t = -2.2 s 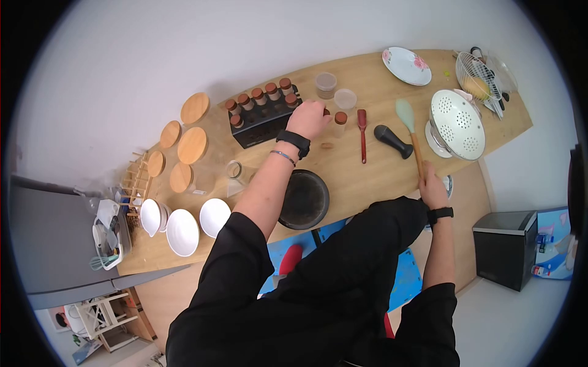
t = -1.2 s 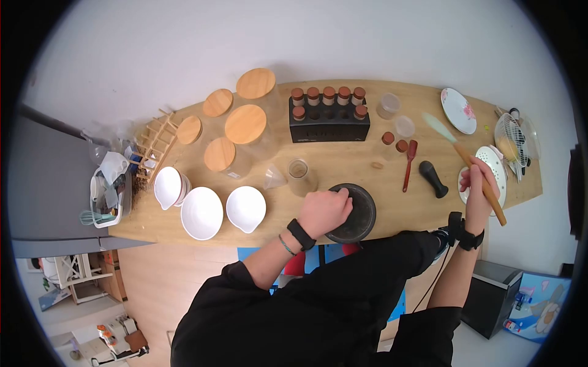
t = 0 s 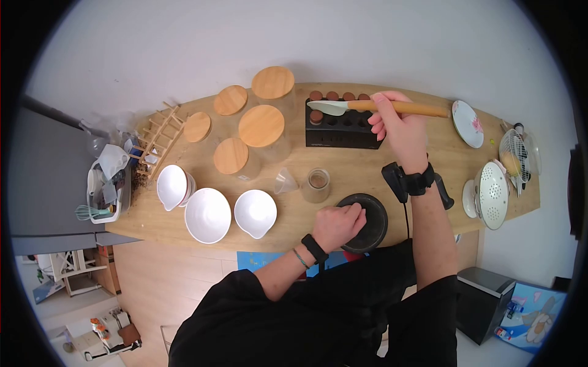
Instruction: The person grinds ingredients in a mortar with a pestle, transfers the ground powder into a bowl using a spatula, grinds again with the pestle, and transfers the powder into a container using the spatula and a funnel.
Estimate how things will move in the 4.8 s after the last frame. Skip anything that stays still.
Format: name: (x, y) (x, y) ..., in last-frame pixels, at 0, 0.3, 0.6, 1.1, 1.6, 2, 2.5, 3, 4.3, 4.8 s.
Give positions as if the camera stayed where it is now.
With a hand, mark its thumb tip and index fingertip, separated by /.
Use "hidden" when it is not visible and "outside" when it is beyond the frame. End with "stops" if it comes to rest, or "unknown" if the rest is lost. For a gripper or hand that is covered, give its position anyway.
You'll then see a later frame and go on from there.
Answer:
mint green silicone spoon with wooden handle: (377, 106) (402, 111) (413, 136) (372, 133) (394, 150) (394, 152) (398, 166) (408, 173) (335, 143) (315, 111)
right hand: (376, 98)/(372, 99) (411, 106)/(404, 107) (418, 133)/(416, 130) (377, 140)/(379, 130) (400, 156)/(400, 150) (400, 161)/(399, 153) (405, 173)/(404, 166) (409, 179)/(410, 171) (346, 149)/(340, 143) (312, 110)/(313, 108)

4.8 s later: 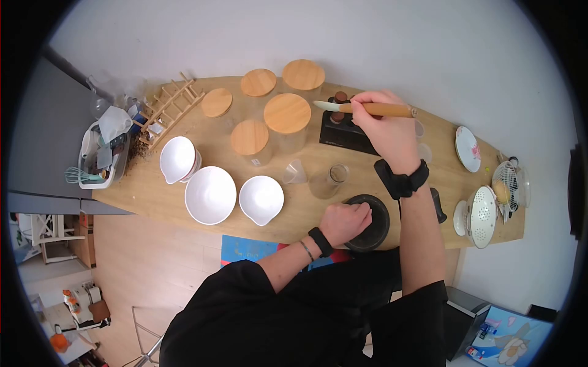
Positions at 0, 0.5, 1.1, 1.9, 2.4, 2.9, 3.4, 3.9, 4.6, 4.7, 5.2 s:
mint green silicone spoon with wooden handle: (358, 108) (346, 97) (350, 96) (363, 121) (387, 138) (404, 151) (385, 161) (416, 192) (424, 189) (420, 187) (418, 190)
right hand: (356, 107)/(357, 106) (344, 87)/(350, 92) (349, 88)/(358, 83) (360, 118)/(368, 117) (391, 138)/(396, 138) (407, 151)/(411, 152) (386, 165)/(386, 160) (420, 197)/(421, 191) (427, 197)/(428, 190) (422, 196)/(423, 190) (420, 197)/(421, 192)

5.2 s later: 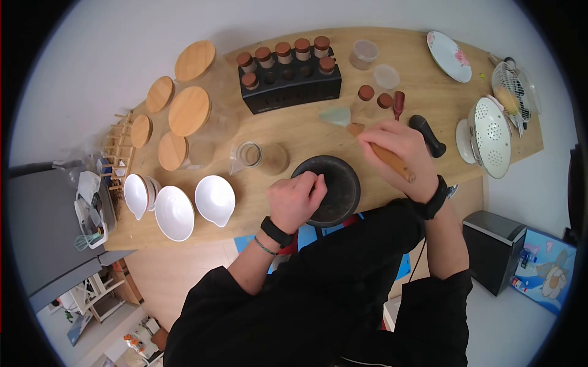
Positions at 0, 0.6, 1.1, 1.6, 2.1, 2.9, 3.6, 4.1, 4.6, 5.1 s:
mint green silicone spoon with wooden handle: (365, 137) (365, 152) (392, 169) (402, 210) (392, 234) (386, 253) (389, 256) (380, 260) (399, 273) (403, 300)
dark stone mortar: (325, 190) (324, 191) (290, 202) (290, 200) (291, 192) stops
small white bowl with spout: (215, 199) (215, 199) (215, 199) (215, 199) (215, 199) (237, 235) (335, 239) (341, 238) (340, 237) (336, 243)
left hand: (321, 176)/(313, 185) (300, 194)/(287, 177) (267, 209)/(260, 188) (265, 210)/(258, 192) (256, 205)/(251, 199) (229, 254)/(233, 266) (313, 250)/(308, 254) (322, 244)/(316, 249) (321, 241)/(314, 249) (317, 245)/(309, 253)
right hand: (371, 147)/(369, 139) (373, 164)/(370, 154) (396, 179)/(396, 173) (399, 217)/(400, 209) (394, 236)/(395, 232) (388, 254)/(390, 250) (387, 258)/(389, 254) (380, 264)/(380, 259) (396, 278)/(397, 274) (406, 300)/(404, 298)

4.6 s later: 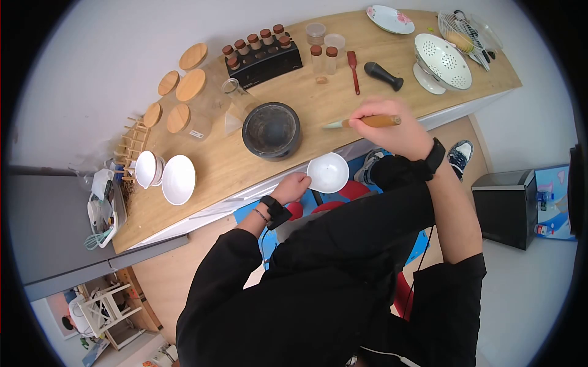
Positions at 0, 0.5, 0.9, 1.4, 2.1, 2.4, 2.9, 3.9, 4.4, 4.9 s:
mint green silicone spoon with wooden handle: (357, 122) (373, 142) (373, 105) (372, 99) (407, 106) (395, 97) (374, 97) (377, 101) (366, 98) (353, 99)
small white bowl with spout: (328, 172) (324, 177) (284, 190) (235, 119) (278, 124) (268, 128) (261, 122) stops
clear plastic funnel: (232, 122) (232, 122) (232, 122) (232, 122) (232, 122) (232, 122) (232, 122) (213, 74) (219, 76) (219, 76)
left hand: (310, 178)/(305, 189) (306, 182)/(301, 193) (260, 201)/(259, 212) (210, 139)/(211, 155) (254, 139)/(254, 157) (247, 145)/(246, 163) (249, 139)/(251, 156) (200, 93)/(204, 82) (233, 125)/(229, 133) (259, 141)/(255, 161)
right hand: (358, 128)/(358, 127) (375, 139)/(373, 141) (383, 100)/(381, 101) (402, 104)/(398, 97) (437, 109)/(430, 102) (437, 100)/(427, 93) (412, 95)/(403, 88) (417, 100)/(407, 93) (376, 97)/(374, 93) (350, 94)/(354, 95)

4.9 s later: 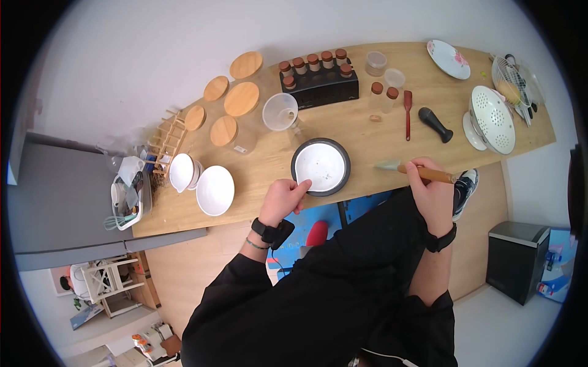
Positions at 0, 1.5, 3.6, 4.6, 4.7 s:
mint green silicone spoon with wooden handle: (412, 171) (372, 125) (345, 136) (423, 138) (428, 141)
small white bowl with spout: (320, 167) (251, 88) hidden (260, 165) (266, 165)
left hand: (309, 182)/(302, 200) (229, 104)/(231, 122) unknown
right hand: (411, 165)/(414, 165) (402, 135)/(398, 120) (344, 142)/(346, 130) (423, 129)/(421, 129) (432, 133)/(429, 131)

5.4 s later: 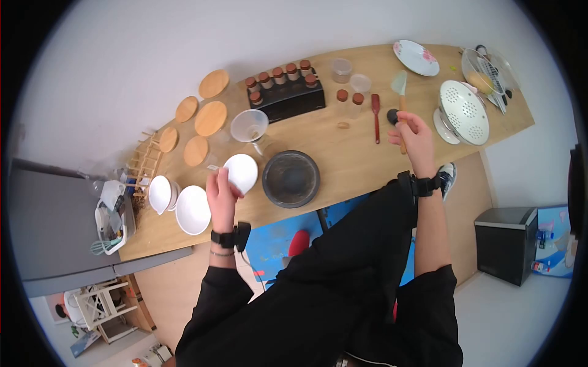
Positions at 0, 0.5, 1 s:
mint green silicone spoon with wooden handle: (402, 110) (379, 116) (371, 115)
left hand: (223, 168)/(231, 175) (238, 121)/(244, 132) (233, 118)/(245, 129)
right hand: (403, 125)/(398, 116) (374, 125)/(376, 112) (358, 123)/(363, 117)

